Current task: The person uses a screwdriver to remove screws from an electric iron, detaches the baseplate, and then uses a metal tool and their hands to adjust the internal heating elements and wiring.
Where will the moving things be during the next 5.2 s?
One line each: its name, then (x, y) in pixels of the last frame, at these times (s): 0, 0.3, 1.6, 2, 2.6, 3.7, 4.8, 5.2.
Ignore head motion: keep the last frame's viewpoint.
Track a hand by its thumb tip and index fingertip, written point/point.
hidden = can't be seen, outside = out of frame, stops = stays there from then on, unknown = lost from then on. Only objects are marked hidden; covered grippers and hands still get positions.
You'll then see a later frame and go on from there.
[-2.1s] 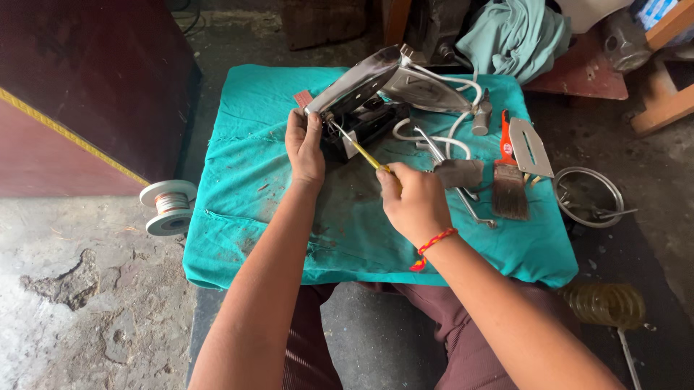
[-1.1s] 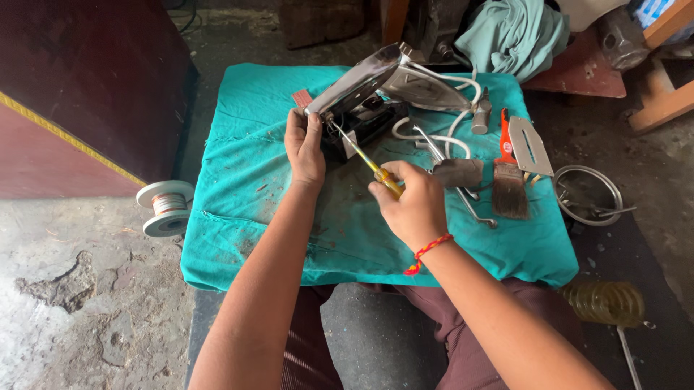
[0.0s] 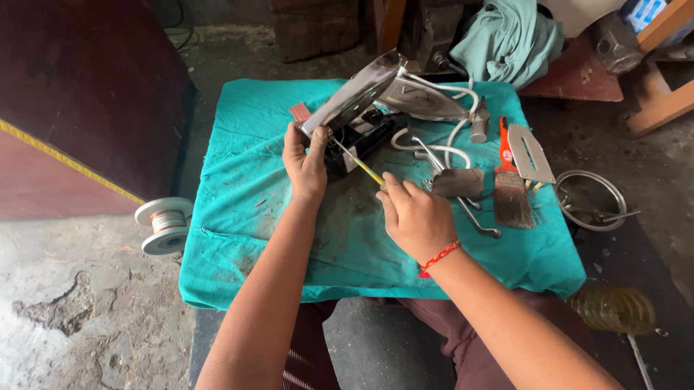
electric iron body with metal shell and black handle: (354, 105) (352, 102) (356, 108) (356, 112) (352, 100) (350, 95) (354, 96) (381, 107)
yellow-handled screwdriver: (371, 173) (369, 175) (392, 163) (381, 159) (381, 168) (383, 169) (385, 175) (454, 154)
left hand: (320, 127)/(317, 130) (319, 128)/(317, 130) (327, 129)/(322, 125) (330, 134)/(316, 129) (323, 132)/(320, 124) (330, 135)/(328, 124) (334, 137)/(330, 120) (351, 148)/(336, 131)
right hand: (381, 194)/(386, 176) (378, 194)/(382, 181) (406, 180)/(404, 159) (393, 172)/(387, 153) (391, 185)/(389, 165) (394, 186)/(397, 176) (391, 188)/(390, 181) (459, 171)/(464, 160)

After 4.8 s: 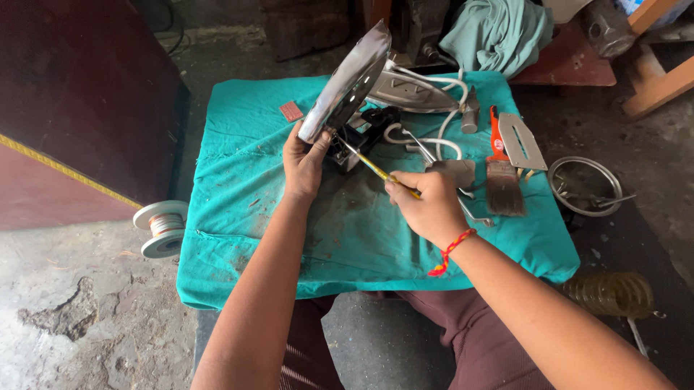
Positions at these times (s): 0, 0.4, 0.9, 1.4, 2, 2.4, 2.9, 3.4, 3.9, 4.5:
electric iron body with metal shell and black handle: (347, 93) (373, 104) (376, 115) (376, 118) (376, 116) (366, 115) (366, 113) (368, 113) (375, 114) (377, 117)
yellow-handled screwdriver: (380, 171) (449, 147) (468, 145) (479, 162) stops
left hand: (328, 135)/(323, 119) (345, 145)/(330, 129) (372, 164)/(341, 139) (376, 169)/(315, 114) (352, 170)/(320, 119) (351, 169)/(316, 120) (342, 162)/(314, 123) (324, 153)/(312, 126) (329, 150)/(322, 127) (325, 149)/(327, 137)
right hand: (386, 184)/(386, 177) (454, 165)/(459, 153) (446, 145)/(459, 120) (409, 126)/(403, 113) (408, 124)/(408, 99) (382, 143)/(401, 100) (378, 148)/(407, 101) (372, 153)/(406, 104) (377, 153)/(406, 107) (378, 155)/(398, 120)

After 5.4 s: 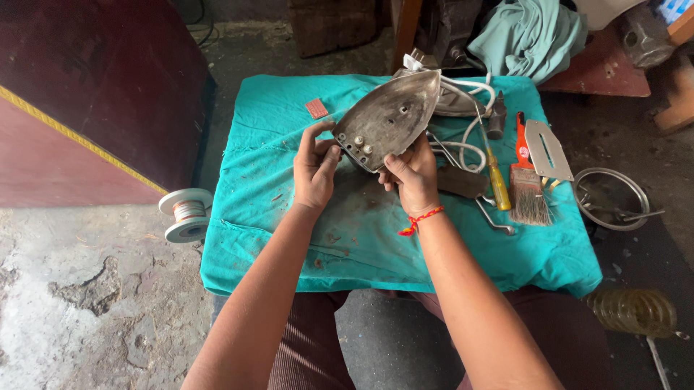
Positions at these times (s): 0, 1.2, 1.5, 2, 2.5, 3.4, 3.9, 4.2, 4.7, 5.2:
electric iron body with metal shell and black handle: (388, 120) (385, 118) (386, 119) (389, 120) (382, 119) (374, 128) (377, 128) (378, 129) (373, 124) (373, 127)
small rectangular metal plate: (462, 182) (462, 182) (462, 182) (462, 182) (488, 180) (536, 193) stops
left hand: (336, 148)/(332, 125) (337, 144)/(331, 131) (342, 146)/(334, 134) (348, 149)/(334, 125) (378, 180)/(341, 135) (348, 153)/(319, 121) (369, 172)/(324, 110) (371, 172)/(318, 108) (357, 158)/(319, 115) (358, 158)/(314, 116)
right hand: (387, 155)/(399, 124) (379, 156)/(410, 113) (382, 157)/(416, 112) (430, 136)/(429, 138) (412, 153)/(418, 146) (412, 160)/(436, 125) (410, 163)/(435, 121) (412, 161)/(435, 123) (454, 143)/(454, 130) (480, 171)/(474, 168)

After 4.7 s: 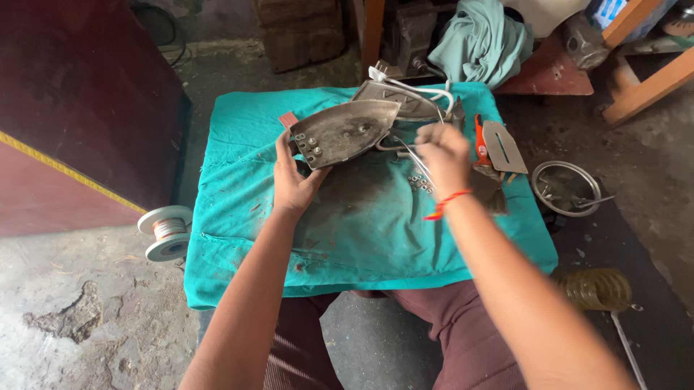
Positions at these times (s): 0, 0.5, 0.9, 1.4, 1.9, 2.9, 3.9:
small metal nut: hidden (436, 172) (314, 138) hidden hidden hidden (314, 146)
right hand: (420, 147)/(419, 135) (443, 171)/(438, 168) (314, 140)/(312, 134) (314, 140)/(306, 136) (315, 138)/(309, 137) (320, 135)/(304, 139) (329, 147)/(328, 140)

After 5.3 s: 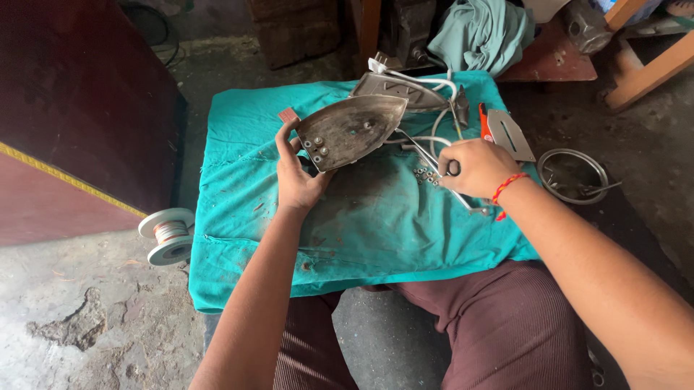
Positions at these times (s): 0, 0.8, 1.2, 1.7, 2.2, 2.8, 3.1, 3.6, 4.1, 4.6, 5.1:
small metal nut: hidden (431, 187) (435, 170) (425, 160) (422, 169) hidden hidden hidden hidden hidden hidden
right hand: (445, 180)/(444, 173) (441, 188)/(437, 189) (438, 173)/(439, 169) (429, 164)/(428, 153) (424, 175)/(425, 162) (329, 165)/(321, 157) (328, 159)/(317, 155) stops

